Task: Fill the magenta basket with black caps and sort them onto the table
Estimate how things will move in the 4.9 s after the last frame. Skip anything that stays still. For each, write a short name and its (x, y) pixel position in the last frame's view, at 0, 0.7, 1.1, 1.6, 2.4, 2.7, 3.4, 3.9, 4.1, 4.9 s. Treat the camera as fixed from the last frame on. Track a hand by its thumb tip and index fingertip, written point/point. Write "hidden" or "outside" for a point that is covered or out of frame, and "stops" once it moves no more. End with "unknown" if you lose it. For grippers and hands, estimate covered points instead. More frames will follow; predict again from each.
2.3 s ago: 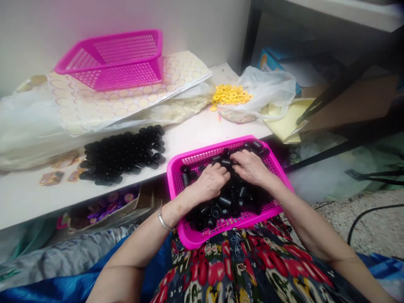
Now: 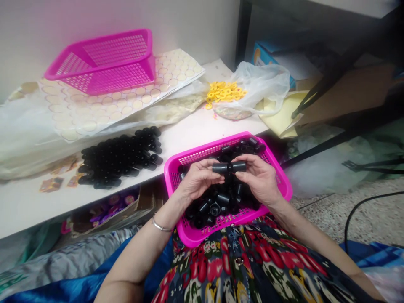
black cylindrical cap: (220, 168) (220, 173) (216, 176) (215, 177) (168, 165) (144, 172) (152, 163) stops
black cylindrical cap: (239, 167) (235, 169) (227, 173) (226, 173) hidden hidden hidden hidden hidden hidden
left hand: (220, 177)/(220, 164) (228, 178)/(225, 171) (224, 182)/(224, 178) (222, 184)/(225, 176) (185, 168)/(176, 163) (155, 170)/(147, 169) (159, 169)/(150, 168) (187, 180)/(192, 182) (185, 186)/(189, 185) (202, 170)/(200, 162)
right hand: (236, 174)/(239, 160) (234, 176)/(235, 161) (229, 178)/(223, 165) (229, 178)/(221, 166) (228, 171)/(226, 154) (233, 178)/(230, 173) (224, 179)/(224, 179) (235, 158)/(228, 154) (234, 162)/(230, 160) (228, 174)/(228, 164)

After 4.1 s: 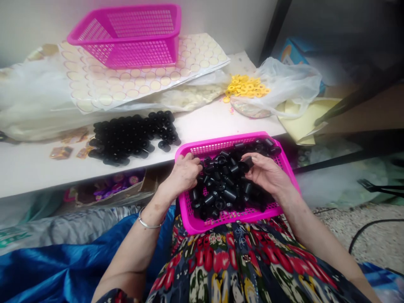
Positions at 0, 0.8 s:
left hand: (192, 176)/(197, 176) (216, 162)/(214, 154)
right hand: (250, 159)/(245, 157) (243, 171)/(244, 160)

